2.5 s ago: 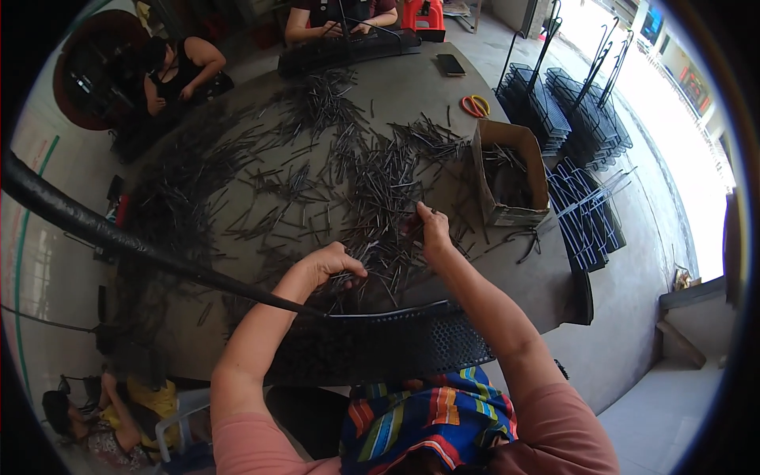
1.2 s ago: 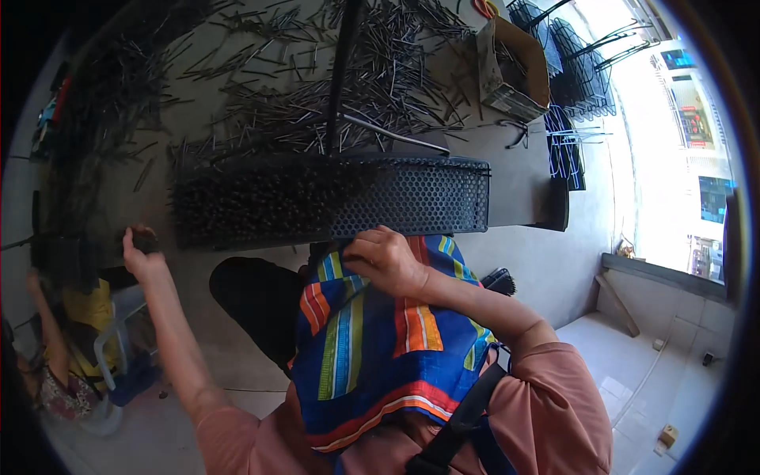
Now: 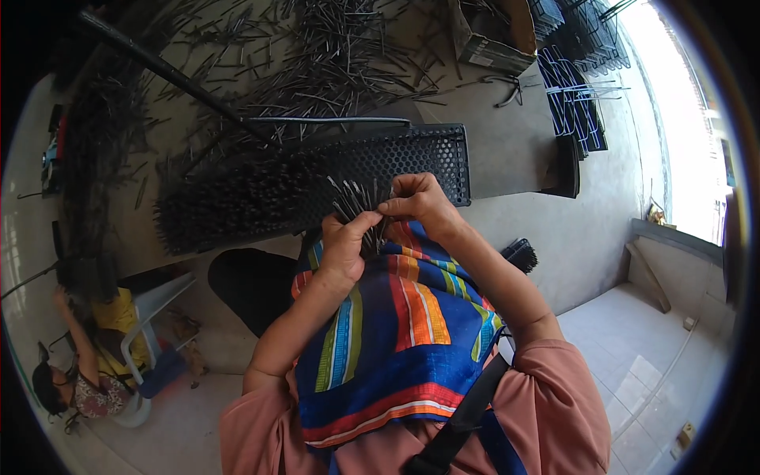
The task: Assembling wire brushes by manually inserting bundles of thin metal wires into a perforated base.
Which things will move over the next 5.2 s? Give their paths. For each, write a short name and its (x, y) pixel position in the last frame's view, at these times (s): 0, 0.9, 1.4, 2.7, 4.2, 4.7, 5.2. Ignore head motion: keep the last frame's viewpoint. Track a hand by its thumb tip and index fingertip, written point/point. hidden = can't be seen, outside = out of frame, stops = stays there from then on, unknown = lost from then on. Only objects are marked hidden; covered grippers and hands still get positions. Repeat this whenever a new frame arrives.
bundle of thin metal wires: (362, 211) (353, 229) (352, 226) (345, 216) (363, 215) (360, 212) (359, 210)
left hand: (376, 214)/(378, 206) (370, 230)/(370, 223) (373, 228)/(369, 223) (366, 221)/(365, 209) (377, 217)/(377, 202) stops
right hand: (382, 203)/(392, 203) (388, 154)/(389, 148) (364, 146)/(363, 139) (374, 183)/(376, 179) (370, 139)/(372, 133) (363, 146)/(358, 135) (383, 181)/(386, 184)

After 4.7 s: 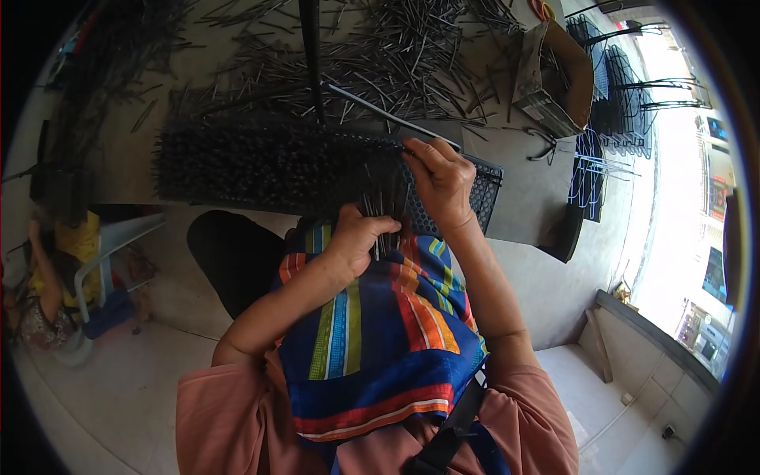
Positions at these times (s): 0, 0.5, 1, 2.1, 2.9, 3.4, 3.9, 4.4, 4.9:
bundle of thin metal wires: (381, 218) (383, 216) (390, 217) (381, 213) (383, 207) (383, 210) (382, 214) (361, 214) (364, 213)
left hand: (397, 225)/(400, 210) (402, 227)/(407, 212) (406, 226)/(411, 216) (402, 216)/(403, 209) (403, 216)/(406, 213) (405, 218)/(406, 213) (400, 222)/(405, 208) (377, 221)/(382, 212) (379, 215)/(381, 210)
right hand: (411, 157)/(412, 144) (415, 196)/(417, 200) (421, 189)/(419, 187) (427, 166)/(430, 159) (463, 162)/(466, 160) (443, 167)/(448, 163) (410, 204)/(411, 202) (412, 163)/(417, 158) (395, 162)/(397, 152)

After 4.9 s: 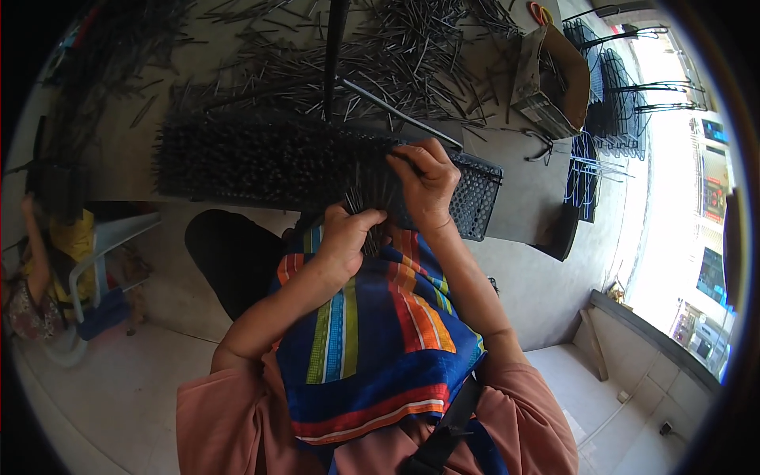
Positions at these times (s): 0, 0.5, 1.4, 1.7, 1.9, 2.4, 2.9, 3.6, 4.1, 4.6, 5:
left hand: (382, 212)/(384, 207) (387, 212)/(389, 202) (379, 213)/(383, 207) (395, 216)/(398, 212) (392, 213)/(395, 206) (385, 213)/(387, 206) (387, 211)/(390, 203) (397, 220)/(402, 208) (396, 213)/(403, 205) stops
right hand: (400, 159)/(403, 149) (403, 161)/(404, 153) (418, 161)/(421, 153) (418, 166)/(422, 159) (420, 158)/(424, 150) (420, 163)/(423, 151) (411, 155)/(410, 143) (424, 187)/(421, 186) (440, 166)/(445, 160) (433, 167)/(438, 159) (432, 163)/(436, 155)

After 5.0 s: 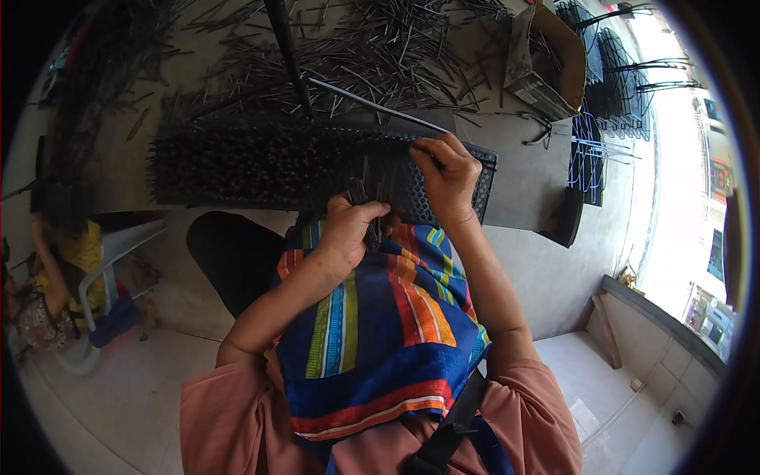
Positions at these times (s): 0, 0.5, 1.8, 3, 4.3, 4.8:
bundle of thin metal wires: (369, 205) (364, 210) (350, 209) (351, 214) (360, 211) (358, 204)
left hand: (386, 207)/(389, 198) (383, 210)/(385, 201) (372, 210)/(375, 203) (371, 216)/(374, 206) (374, 212)/(379, 200) (375, 206)/(378, 198)
right hand: (419, 153)/(422, 144) (413, 156)/(416, 149) (385, 180)/(385, 179) (380, 170)/(378, 156) (391, 177)/(393, 172) (396, 151)/(399, 144)

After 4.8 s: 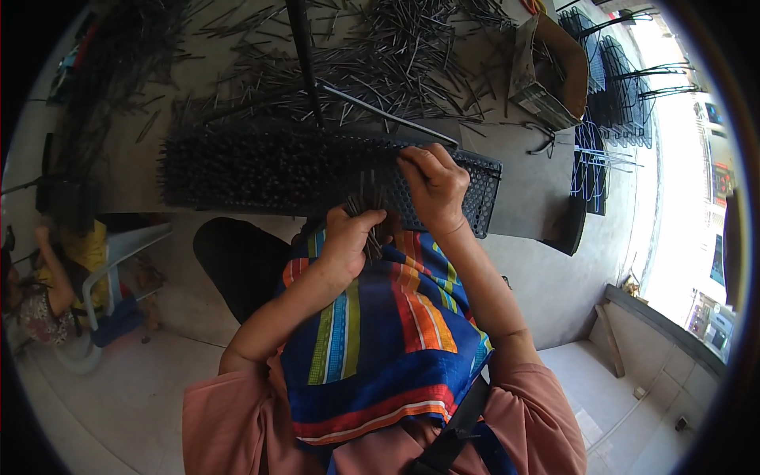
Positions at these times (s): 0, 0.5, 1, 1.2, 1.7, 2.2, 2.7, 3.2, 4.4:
bundle of thin metal wires: (367, 211) (373, 218) (373, 221) (377, 219) (370, 218) (394, 212) (397, 230) (405, 232) (411, 212)
left hand: (384, 213)/(387, 206) (393, 216)/(394, 210) (390, 218)/(396, 210) (390, 216)/(397, 211) (386, 211)/(390, 208) (413, 211)/(416, 205) (415, 231)/(418, 230) (419, 241)/(426, 244) (431, 217)/(433, 208)
right hand: (405, 160)/(409, 153) (393, 206)/(394, 200) (423, 165)/(429, 160) (416, 167)/(421, 161) (414, 169)/(415, 161) (415, 200)/(419, 207) (461, 182)/(461, 184) (460, 172)/(465, 165) (450, 199)/(449, 197)

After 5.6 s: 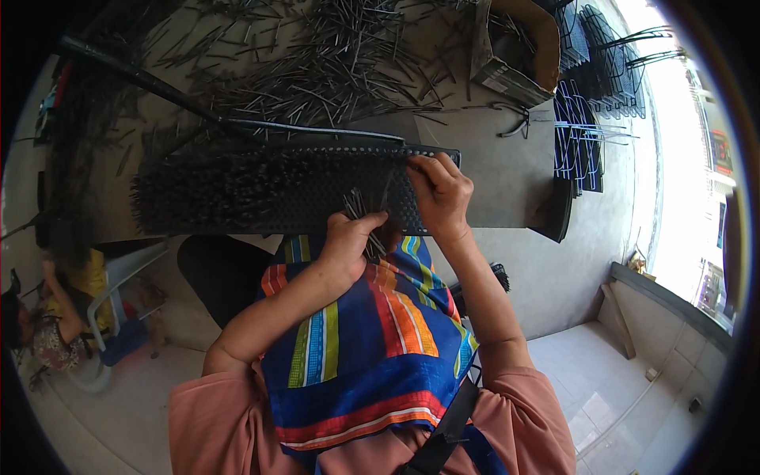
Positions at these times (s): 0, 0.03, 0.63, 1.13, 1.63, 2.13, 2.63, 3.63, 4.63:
bundle of thin metal wires: (361, 218) (361, 219) (372, 222) (375, 221) (373, 214) (373, 215) (377, 212) stops
left hand: (384, 213)/(389, 212) (384, 215)/(390, 214) (390, 226)/(396, 221) (388, 225)/(396, 223) (389, 223)/(393, 221) (390, 223)/(393, 218) (394, 218)/(397, 211) stops
right hand: (414, 172)/(413, 164) (412, 177)/(412, 171) (431, 177)/(429, 175) (444, 173)/(448, 166) (438, 175)/(439, 167) (433, 169)/(436, 163) (438, 160)/(437, 148) (461, 168)/(466, 164) (459, 172)/(460, 166)

